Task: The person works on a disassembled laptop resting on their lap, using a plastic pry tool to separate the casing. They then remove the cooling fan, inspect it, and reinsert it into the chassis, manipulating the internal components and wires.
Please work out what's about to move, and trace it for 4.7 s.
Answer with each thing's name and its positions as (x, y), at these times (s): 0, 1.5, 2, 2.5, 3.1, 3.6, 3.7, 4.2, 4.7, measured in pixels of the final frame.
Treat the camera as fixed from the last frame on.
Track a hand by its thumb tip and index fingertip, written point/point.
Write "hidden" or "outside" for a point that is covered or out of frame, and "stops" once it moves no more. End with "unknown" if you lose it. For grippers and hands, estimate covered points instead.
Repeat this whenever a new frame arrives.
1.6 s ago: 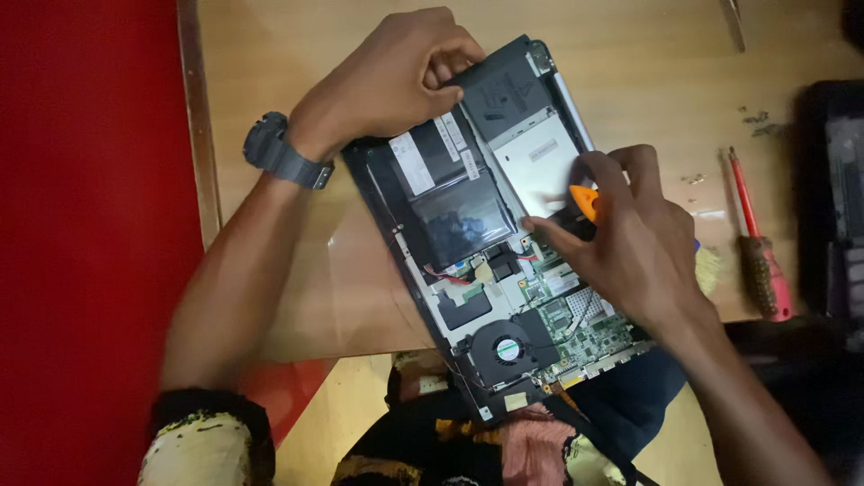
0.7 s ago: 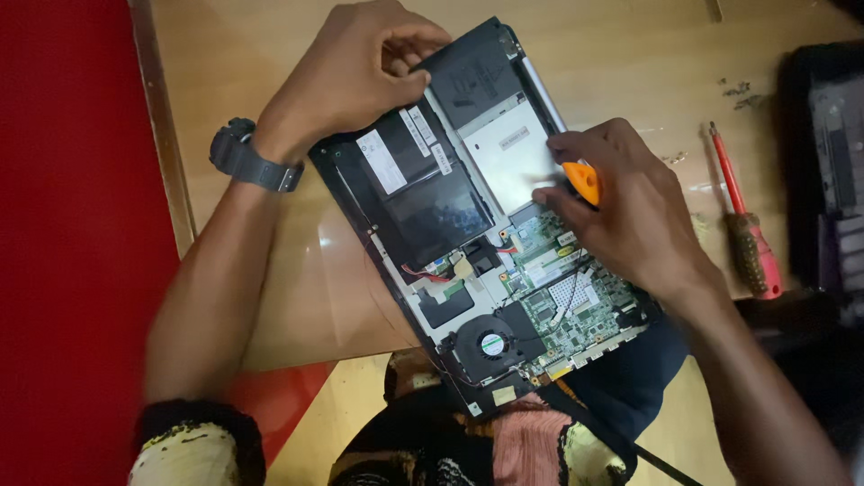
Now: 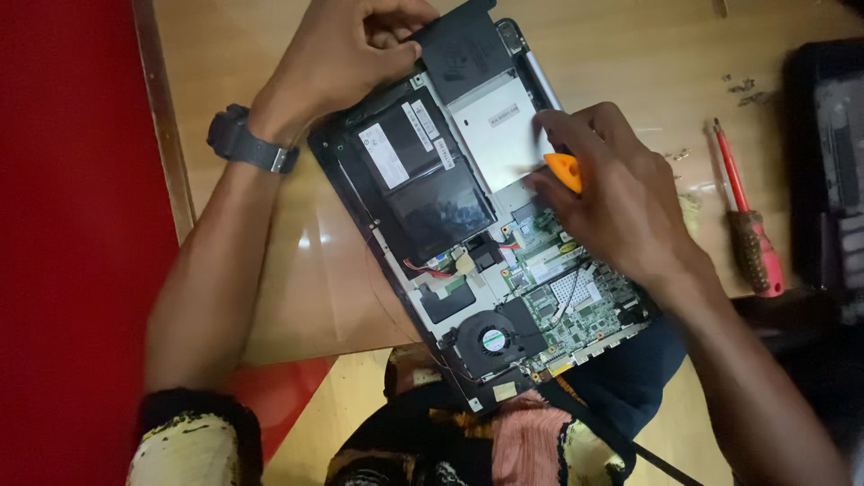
paintbrush with orange handle: (567, 171) (542, 122) (527, 152) (536, 148) (535, 158) (603, 234) (623, 294) (625, 378) hidden
black and silver drive caddy: (483, 92) (457, 58) (455, 57) (458, 58) (458, 62) (467, 60) (469, 60) (481, 37) (482, 22)
left hand: (418, 44)/(441, 19) (381, 10)/(376, 15) (407, 8)/outside (407, 10)/(378, 2) (407, 15)/(361, 36) unknown
right hand: (531, 180)/(539, 125) (506, 129)/(506, 85) (517, 157)/(498, 108) (538, 143)/(503, 111) (568, 146)/(502, 120) (595, 228)/(574, 162) (597, 288)/(609, 206) (617, 318)/(626, 307) (618, 341)/(618, 314)

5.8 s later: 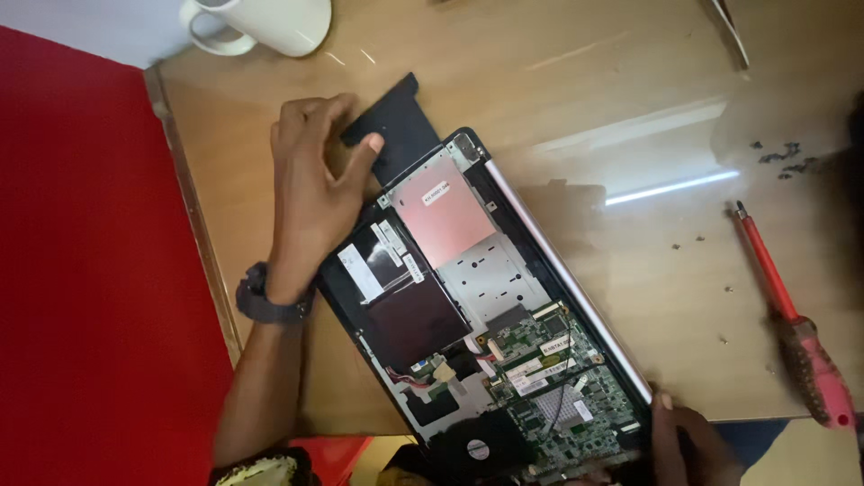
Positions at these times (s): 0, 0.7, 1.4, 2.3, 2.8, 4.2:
black and silver drive caddy: (421, 173) (427, 196) (444, 227) (452, 259) (451, 248) (451, 249)
left hand: (377, 141)/(356, 100) (372, 146)/(367, 139) (469, 262)/(417, 145) (404, 230)/(395, 170) (414, 220)/(398, 178) (459, 267)/(394, 165)
right hand: (649, 407)/(652, 428) (643, 414)/(653, 422) (570, 484)/(663, 397) (572, 485)/(670, 397) (566, 470)/(657, 402) (564, 473)/(657, 403)

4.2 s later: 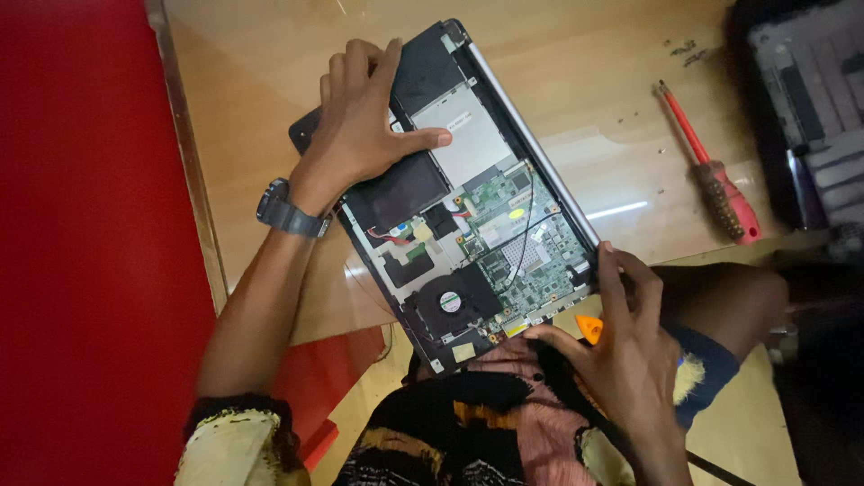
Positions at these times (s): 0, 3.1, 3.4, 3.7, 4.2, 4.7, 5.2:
paintbrush with orange handle: (591, 328) hidden (584, 119) stops
black and silver drive caddy: (445, 108) (461, 155) stops
left hand: (448, 138)/(400, 41) (289, 278)/(291, 263) (324, 299)/(317, 283) (453, 329)/(432, 280) (450, 335)/(441, 287) (452, 330)/(444, 278) (439, 336)/(441, 283)

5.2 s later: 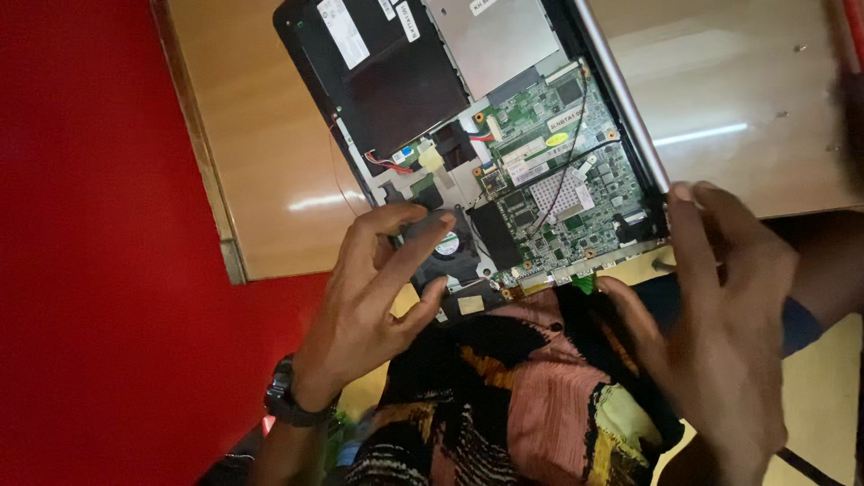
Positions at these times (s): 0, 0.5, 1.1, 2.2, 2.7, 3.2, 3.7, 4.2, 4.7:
laptop cooling fan: (447, 244) (443, 256) (452, 267) (447, 252) (479, 255) (502, 242) (486, 226) (464, 230) (449, 239)
left hand: (443, 276)/(444, 220) (442, 294)/(434, 230) (423, 277)/(441, 235) (409, 250)/(416, 252) (473, 254)/(486, 212) (458, 241)/(463, 195) (459, 253)/(453, 239) (435, 244)/(427, 224) (414, 243)/(419, 217)
right hand: (608, 282)/(677, 190) (564, 276)/(562, 227) (500, 275)/(484, 221) (487, 281)/(469, 254) (511, 282)/(510, 219) (534, 247)/(537, 192) (496, 218)/(488, 168) (512, 234)/(490, 205) (517, 253)/(481, 219)

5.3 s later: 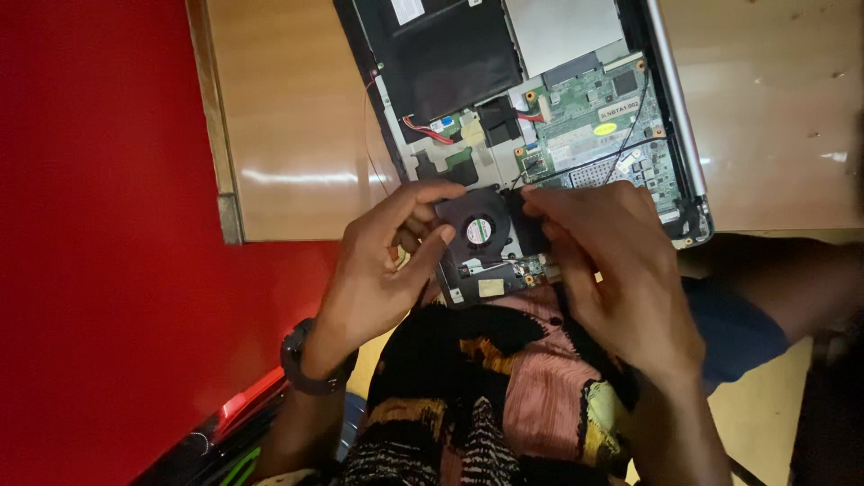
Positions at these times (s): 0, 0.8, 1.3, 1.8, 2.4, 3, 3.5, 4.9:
laptop cooling fan: (479, 229) (485, 219) (488, 220) (514, 221) (496, 250) (486, 249) (477, 241) (476, 231)
left hand: (452, 233)/(460, 196) (455, 223)/(454, 190) (461, 217)/(471, 187) (483, 202)/(503, 183) (476, 210)/(484, 220) (485, 209)/(484, 198) (453, 190)/(464, 187) (428, 230)/(422, 196)
right hand: (563, 230)/(530, 199) (510, 267)/(505, 228) (517, 265)/(512, 248) (601, 238)/(584, 223) (509, 264)/(518, 217) (507, 237)/(521, 243) (532, 264)/(530, 240) (487, 259)/(481, 201)

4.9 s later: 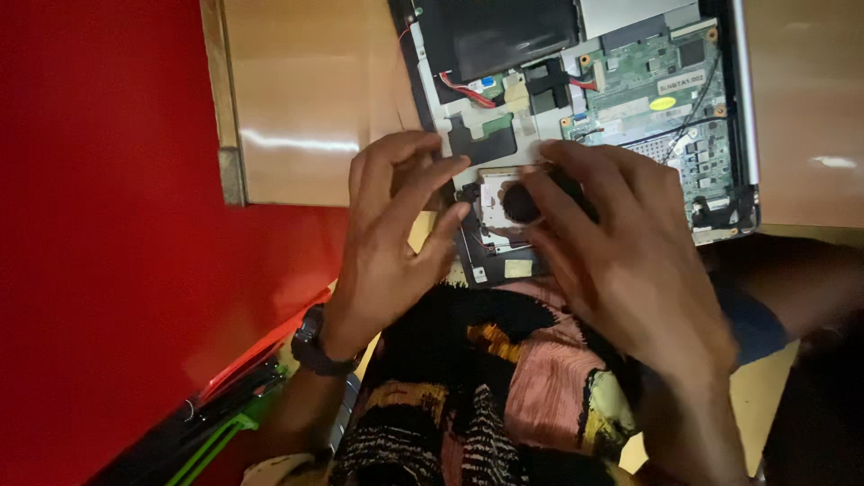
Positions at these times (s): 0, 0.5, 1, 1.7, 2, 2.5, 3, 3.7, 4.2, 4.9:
opened laptop: (574, 68) (562, 73) (556, 77) (557, 70) (558, 71) (561, 71) stops
laptop cooling fan: (517, 205) (504, 204) (500, 210) (516, 204) stops
left hand: (462, 201)/(463, 162) (458, 216)/(454, 172) (453, 212)/(450, 169) (498, 252)/(470, 176) (492, 241)/(469, 175) (494, 237)/(470, 176) (493, 234)/(476, 178) (485, 227)/(476, 172) (493, 232)/(480, 172) (484, 222)/(476, 182)
right hand: (525, 238)/(528, 172) (517, 238)/(506, 175) (521, 255)/(505, 192) (542, 243)/(555, 189) (536, 235)/(545, 188) (551, 229)/(546, 192) (574, 228)/(555, 196) (589, 215)/(554, 195) (574, 219)/(554, 194) (573, 217)/(551, 198)

